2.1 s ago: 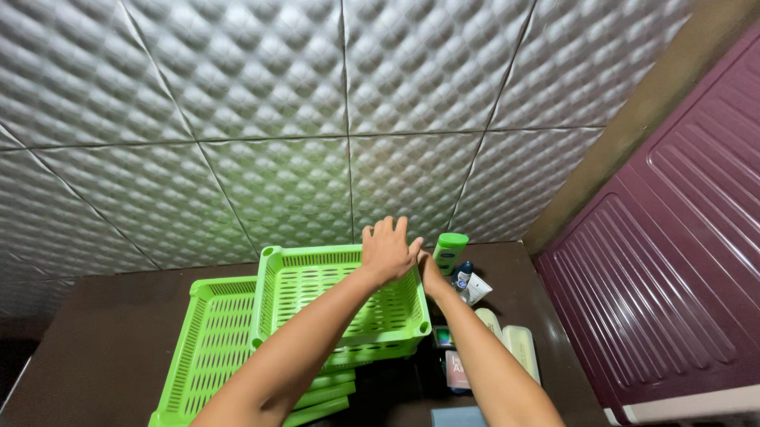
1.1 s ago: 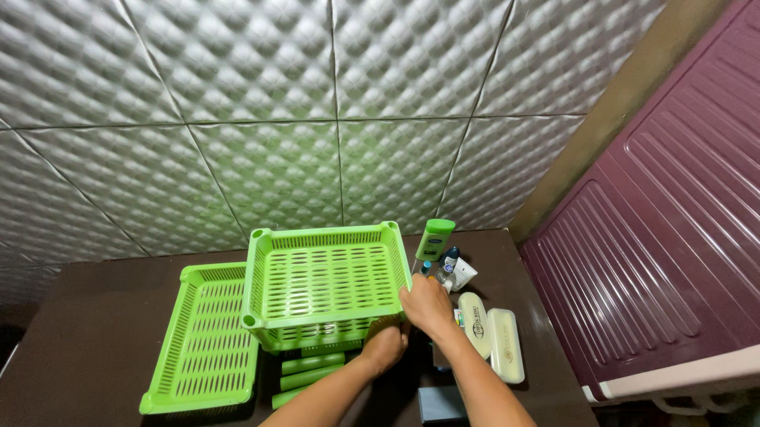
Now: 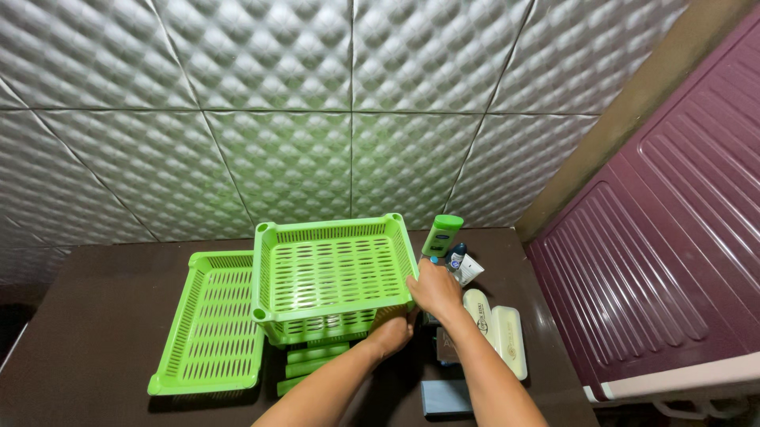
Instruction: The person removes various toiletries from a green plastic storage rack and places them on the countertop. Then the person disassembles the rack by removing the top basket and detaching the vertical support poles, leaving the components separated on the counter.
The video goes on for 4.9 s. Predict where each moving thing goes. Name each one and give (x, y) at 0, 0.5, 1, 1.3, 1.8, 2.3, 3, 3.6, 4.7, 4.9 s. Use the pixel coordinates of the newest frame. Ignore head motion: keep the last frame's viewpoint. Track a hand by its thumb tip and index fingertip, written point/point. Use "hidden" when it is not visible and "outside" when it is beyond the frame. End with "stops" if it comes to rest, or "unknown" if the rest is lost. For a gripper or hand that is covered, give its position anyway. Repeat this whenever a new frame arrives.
green slotted plastic basket: (335, 273) (334, 276) (334, 278) (333, 278) (333, 276) (337, 264) (339, 278) (346, 270) (192, 298) (182, 316)
left hand: (413, 316)/(412, 310) (410, 324)/(418, 311) (410, 327)/(416, 316) (410, 327)/(418, 316) (415, 321)/(415, 318) (391, 269)/(390, 264) (384, 278)/(382, 268) (385, 282)/(382, 270) (139, 335)/(156, 336) (132, 343)/(147, 346)
right hand: (408, 275)/(421, 269) (400, 303)/(397, 301) (400, 307)/(400, 305) (400, 309)/(400, 307) (404, 303)/(400, 298) (384, 220)/(397, 198) (391, 227)/(392, 213) (396, 214)/(400, 204) (357, 306)/(360, 303) (382, 297)/(385, 294)

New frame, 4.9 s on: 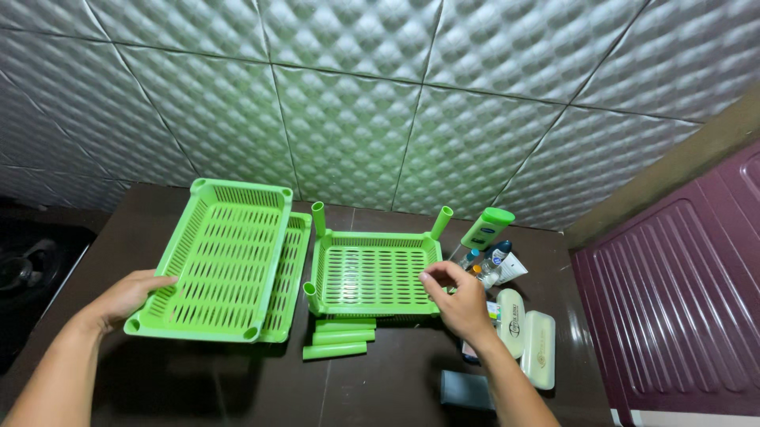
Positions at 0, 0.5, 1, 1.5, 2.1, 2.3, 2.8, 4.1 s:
green slotted plastic basket: (221, 261) (249, 269) (242, 260) (203, 286) (259, 297) (343, 323) (372, 390) (354, 408)
left hand: (174, 278)/(187, 283) (210, 281)/(218, 284) (202, 279)/(211, 275) (161, 306)/(174, 301) (277, 364)/(273, 348) (279, 411)/(291, 385) (279, 316)/(278, 293) (326, 301)/(321, 275)
right hand: (423, 277)/(426, 275) (466, 277)/(470, 274) (457, 283)/(462, 278) (452, 286)/(460, 278) (360, 338)/(364, 303) (441, 319)/(434, 299) (450, 350)/(439, 335) (343, 305)/(351, 271)

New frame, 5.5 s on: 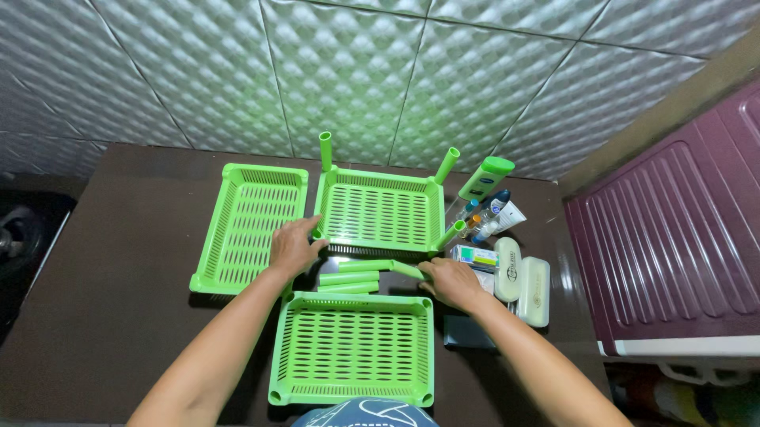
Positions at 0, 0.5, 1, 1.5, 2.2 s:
green plastic support pole: (450, 235) (450, 235) (450, 235) (454, 224) (416, 268)
left hand: (327, 243)/(320, 215) (341, 264)/(337, 247) (368, 253)/(368, 227) (386, 243)/(387, 244) (388, 235)/(381, 233)
right hand: (422, 286)/(419, 267) (428, 294)/(426, 277) (449, 252)/(468, 239) (436, 234)/(447, 229) (434, 272)/(424, 260)

